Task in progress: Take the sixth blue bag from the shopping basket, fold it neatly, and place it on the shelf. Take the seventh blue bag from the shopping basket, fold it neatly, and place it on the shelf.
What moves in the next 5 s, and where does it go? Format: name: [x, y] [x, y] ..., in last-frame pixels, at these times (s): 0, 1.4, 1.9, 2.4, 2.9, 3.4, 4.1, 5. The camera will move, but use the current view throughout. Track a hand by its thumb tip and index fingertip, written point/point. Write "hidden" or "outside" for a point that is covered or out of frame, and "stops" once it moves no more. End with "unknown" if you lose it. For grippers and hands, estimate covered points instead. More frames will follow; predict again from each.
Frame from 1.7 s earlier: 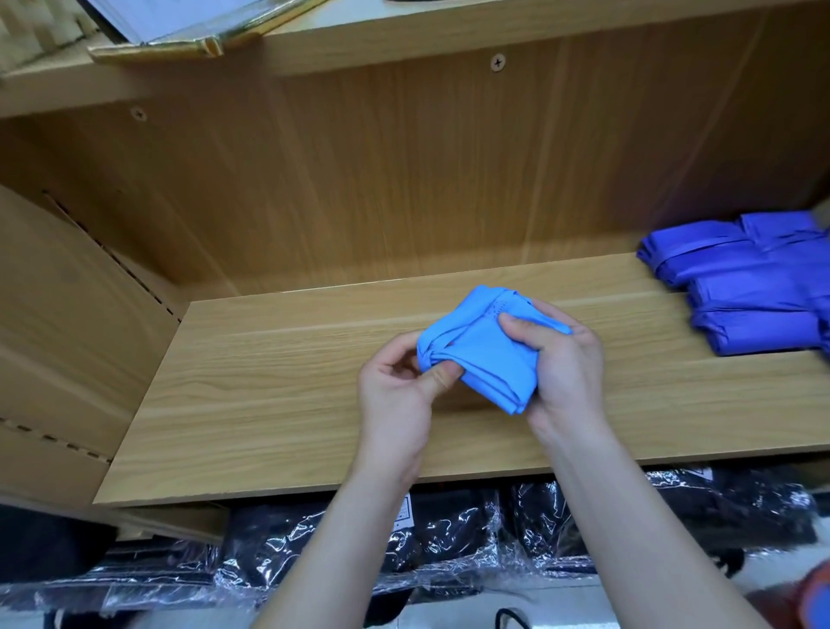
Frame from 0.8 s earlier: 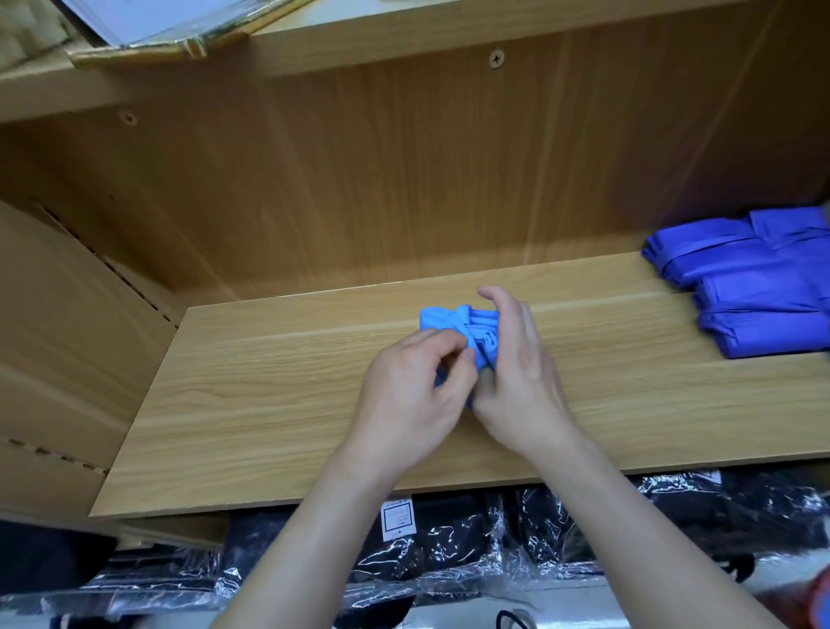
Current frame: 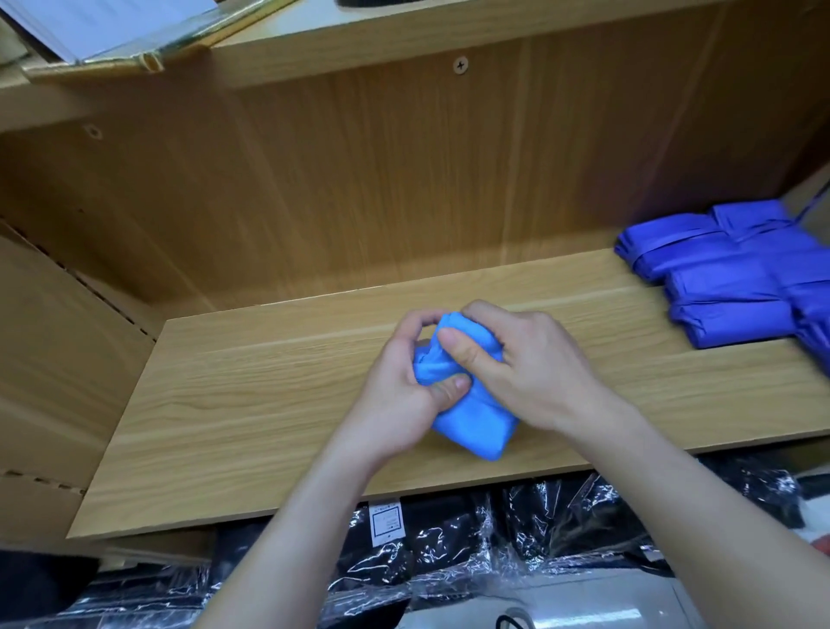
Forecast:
blue fabric tote bag: [467, 389] [600, 260] stops
left hand: [469, 380]/[460, 322] [596, 287]/[583, 237] [590, 271]/[576, 225] [649, 425]/[686, 435] outside outside outside outside
right hand: [445, 341]/[459, 341] [651, 280]/[661, 247] [709, 267]/[703, 246] outside outside outside outside outside

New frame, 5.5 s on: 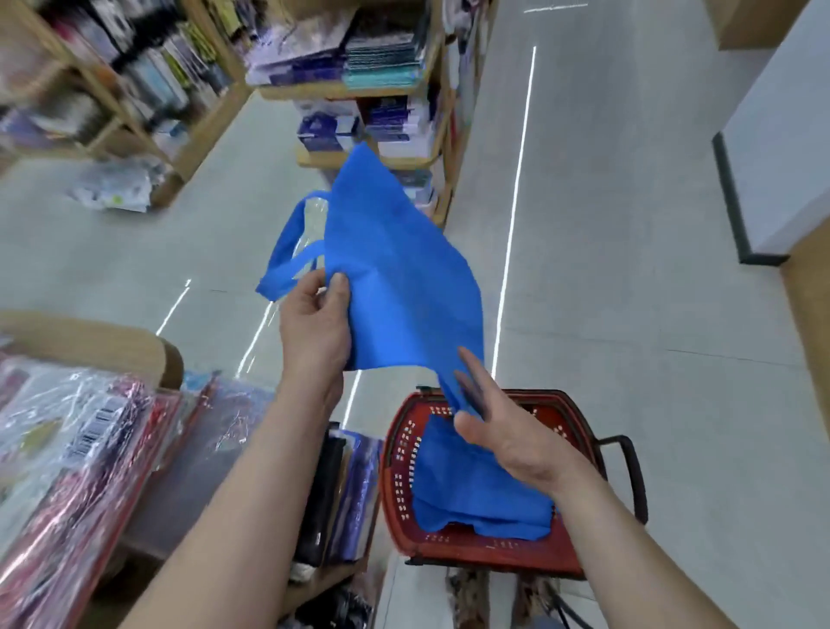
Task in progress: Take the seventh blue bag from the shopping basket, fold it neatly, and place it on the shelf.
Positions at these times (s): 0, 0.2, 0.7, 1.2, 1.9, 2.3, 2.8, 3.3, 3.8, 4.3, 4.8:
blue fabric tote bag: [399, 279] [449, 334] [424, 352] outside hidden hidden outside outside outside outside outside
left hand: [346, 275]/[355, 289] [379, 262]/[389, 259] [373, 490]/[395, 440] outside unknown
right hand: [433, 422]/[448, 354] [494, 351]/[476, 360] [487, 272]/[507, 248] outside unknown

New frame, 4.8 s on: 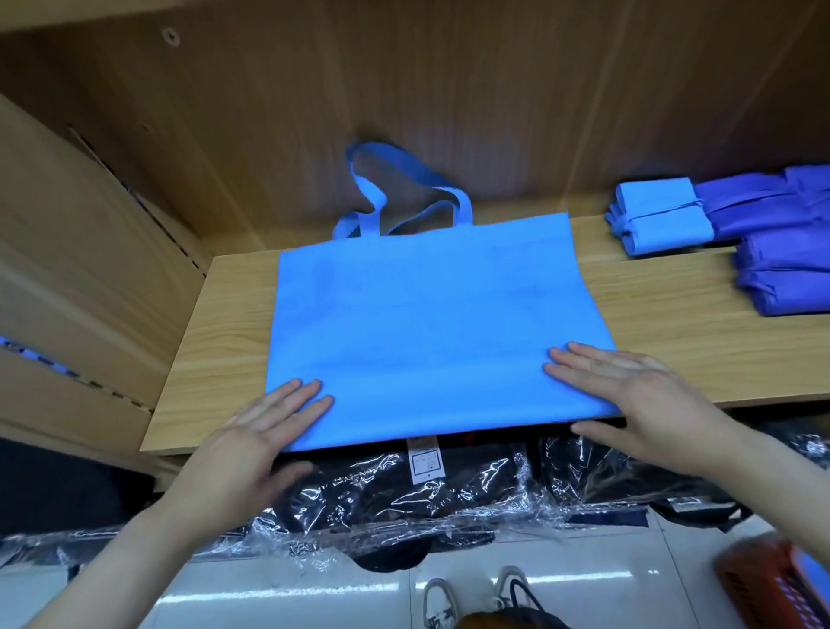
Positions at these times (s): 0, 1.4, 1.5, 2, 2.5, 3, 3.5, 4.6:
blue fabric tote bag: [434, 331] [429, 343] [428, 346] [427, 370] [414, 348] [414, 364] [428, 366] [395, 349]
left hand: [314, 465]/[334, 397] [309, 359]/[319, 356] [304, 358]/[318, 354] [288, 489]/[339, 404] [246, 390]/[246, 412] [246, 384]/[233, 418] [313, 402]/[314, 384] [358, 436]/[359, 377]
right hand: [569, 429]/[543, 365] [546, 339]/[544, 315] [535, 341]/[529, 310] [516, 368]/[509, 327] [574, 371]/[559, 355] [583, 330]/[589, 341] [520, 347]/[495, 304] [400, 408]/[388, 430]

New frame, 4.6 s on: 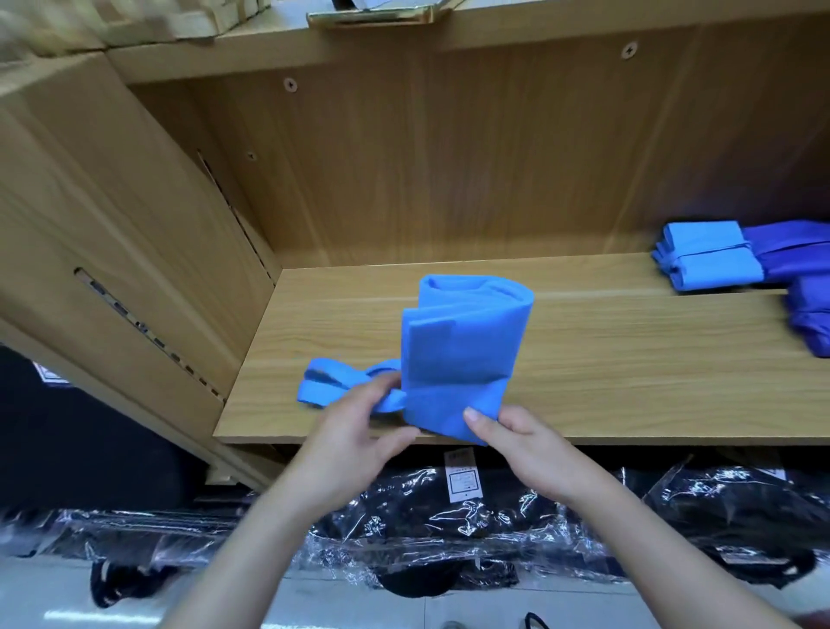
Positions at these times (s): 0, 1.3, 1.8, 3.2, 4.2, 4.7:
blue fabric tote bag: [460, 357] [454, 387] [459, 374] [485, 377] [547, 315] [516, 345]
left hand: [423, 434]/[429, 379] [448, 442]/[450, 386] [423, 426]/[447, 387] [484, 379]/[462, 346] [447, 453]/[390, 437] [475, 358]/[498, 282]
right hand: [462, 412]/[448, 434] [446, 345]/[456, 305] [460, 340]/[460, 311] [481, 385]/[504, 371] [544, 317]/[570, 311] [506, 357]/[536, 338]

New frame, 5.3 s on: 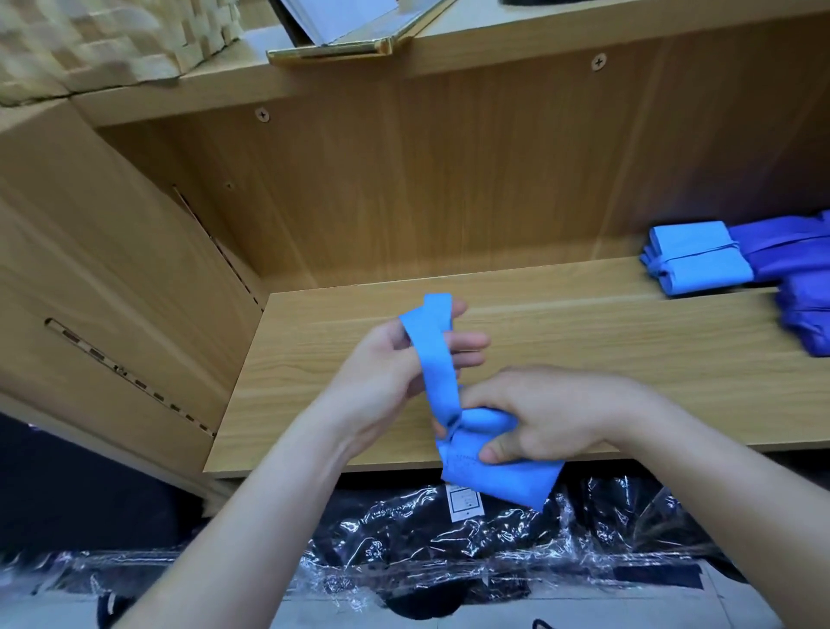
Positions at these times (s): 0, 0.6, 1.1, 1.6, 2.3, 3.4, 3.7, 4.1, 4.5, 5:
blue fabric tote bag: [499, 457] [567, 438] [558, 439] [523, 415] [578, 399] [550, 351] [553, 353] [528, 367] [554, 332] [533, 346]
left hand: [456, 342]/[471, 321] [459, 437]/[434, 422] [460, 375]/[482, 294] [501, 347]/[506, 298] [488, 373]/[471, 368] [548, 385]/[519, 357] [526, 363]/[512, 365] [481, 371]/[471, 376] [544, 395]/[548, 387] [549, 331]/[521, 305]
right hand: [477, 457]/[437, 423] [541, 440]/[501, 422] [542, 448]/[476, 334] [521, 434]/[455, 332] [589, 405]/[537, 348] [565, 329]/[555, 304] [555, 329]/[578, 300] [512, 365]/[554, 315] [573, 328]/[608, 303] [570, 317]/[578, 282]

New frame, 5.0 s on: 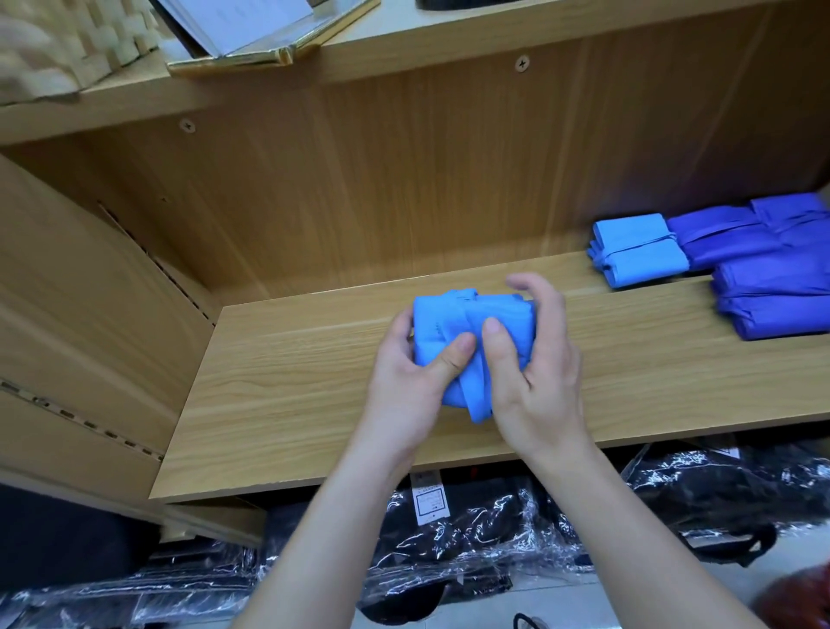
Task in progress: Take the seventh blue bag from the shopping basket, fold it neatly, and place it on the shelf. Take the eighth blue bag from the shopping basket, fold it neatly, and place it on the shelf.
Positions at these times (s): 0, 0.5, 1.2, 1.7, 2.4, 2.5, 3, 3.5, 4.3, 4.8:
blue fabric tote bag: [473, 348] [487, 341] [574, 352] [656, 326] [664, 308] [664, 309] [663, 308] [663, 308] hidden hidden
left hand: [477, 334]/[454, 309] [489, 339]/[466, 311] [571, 326]/[550, 343] [660, 298]/[638, 286] [682, 343]/[675, 284] [677, 343]/[673, 285] [693, 313]/[701, 310] outside outside outside
right hand: [491, 321]/[500, 284] [484, 310]/[508, 317] [594, 307]/[596, 293] [660, 356]/[691, 301] [731, 318]/[741, 286] [743, 316]/[749, 282] outside outside outside outside

